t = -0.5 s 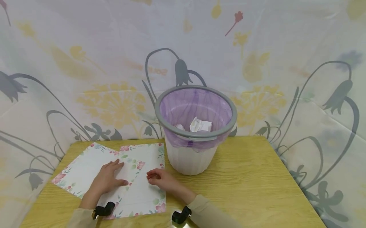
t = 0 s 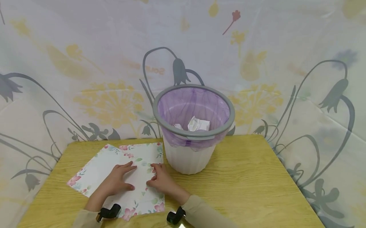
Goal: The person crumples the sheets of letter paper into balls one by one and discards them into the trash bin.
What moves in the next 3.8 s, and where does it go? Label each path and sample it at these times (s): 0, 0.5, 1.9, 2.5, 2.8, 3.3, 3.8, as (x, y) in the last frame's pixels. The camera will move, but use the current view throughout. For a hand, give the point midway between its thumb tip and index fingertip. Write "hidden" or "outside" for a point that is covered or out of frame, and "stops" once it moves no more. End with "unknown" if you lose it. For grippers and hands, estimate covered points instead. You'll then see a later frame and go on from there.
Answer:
floral letter paper sheet: (112, 176) (117, 176) (129, 173) (137, 167) (138, 168) (140, 169) (141, 168)
left hand: (138, 177) (139, 177) (105, 146) (121, 152) (131, 160) (144, 175) (152, 174)
right hand: (150, 173) (153, 171) (161, 172) (161, 175) (158, 173) (154, 171) (155, 170)

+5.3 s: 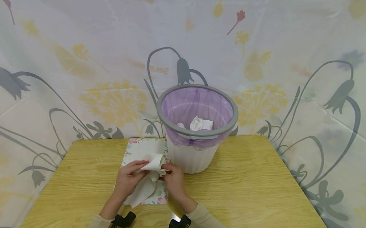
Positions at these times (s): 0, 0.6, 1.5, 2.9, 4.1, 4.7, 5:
left hand: (151, 167) (146, 167) (147, 169) (153, 167) (150, 163) (151, 169) (157, 173)
right hand: (161, 169) (163, 170) (158, 174) (157, 168) (169, 164) (167, 167) (167, 169)

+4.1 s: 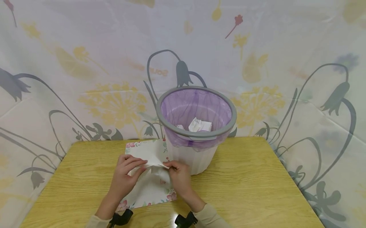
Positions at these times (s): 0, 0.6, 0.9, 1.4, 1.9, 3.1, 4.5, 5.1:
floral letter paper sheet: (151, 170) (152, 170) (153, 172) (154, 174) (153, 173) (153, 180) (154, 176) (155, 174)
left hand: (149, 164) (151, 170) (156, 174) (157, 172) (150, 167) (151, 170) (148, 177) (156, 176)
right hand: (168, 165) (167, 168) (166, 170) (166, 169) (163, 167) (160, 174) (168, 165) (165, 166)

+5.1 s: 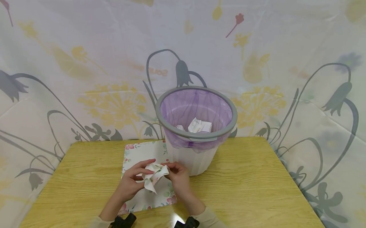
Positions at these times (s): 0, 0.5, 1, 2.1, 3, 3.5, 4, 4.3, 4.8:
left hand: (155, 177) (152, 175) (154, 174) (157, 166) (158, 166) (157, 177) (160, 174) stops
right hand: (165, 167) (162, 169) (159, 173) (164, 171) stops

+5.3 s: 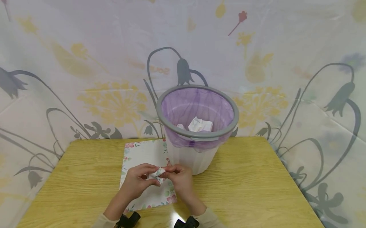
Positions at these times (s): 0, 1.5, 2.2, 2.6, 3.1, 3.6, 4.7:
floral letter paper sheet: (157, 174) (149, 171) (145, 170) (144, 170) (143, 169) (142, 167) (137, 149)
left hand: (162, 176) (154, 171) (150, 171) (149, 170) (147, 170) (146, 167) (139, 149)
right hand: (165, 171) (173, 169) (208, 160) (229, 145) (246, 122) (240, 109) (236, 109)

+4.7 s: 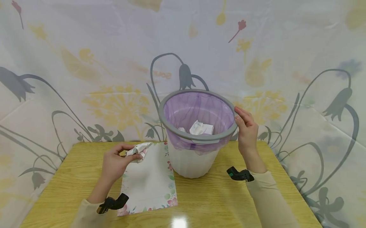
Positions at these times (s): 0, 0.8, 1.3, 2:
floral letter paper sheet: (139, 151) (138, 118) (149, 103) (179, 99)
left hand: (141, 151) (138, 119) (149, 103) (179, 99)

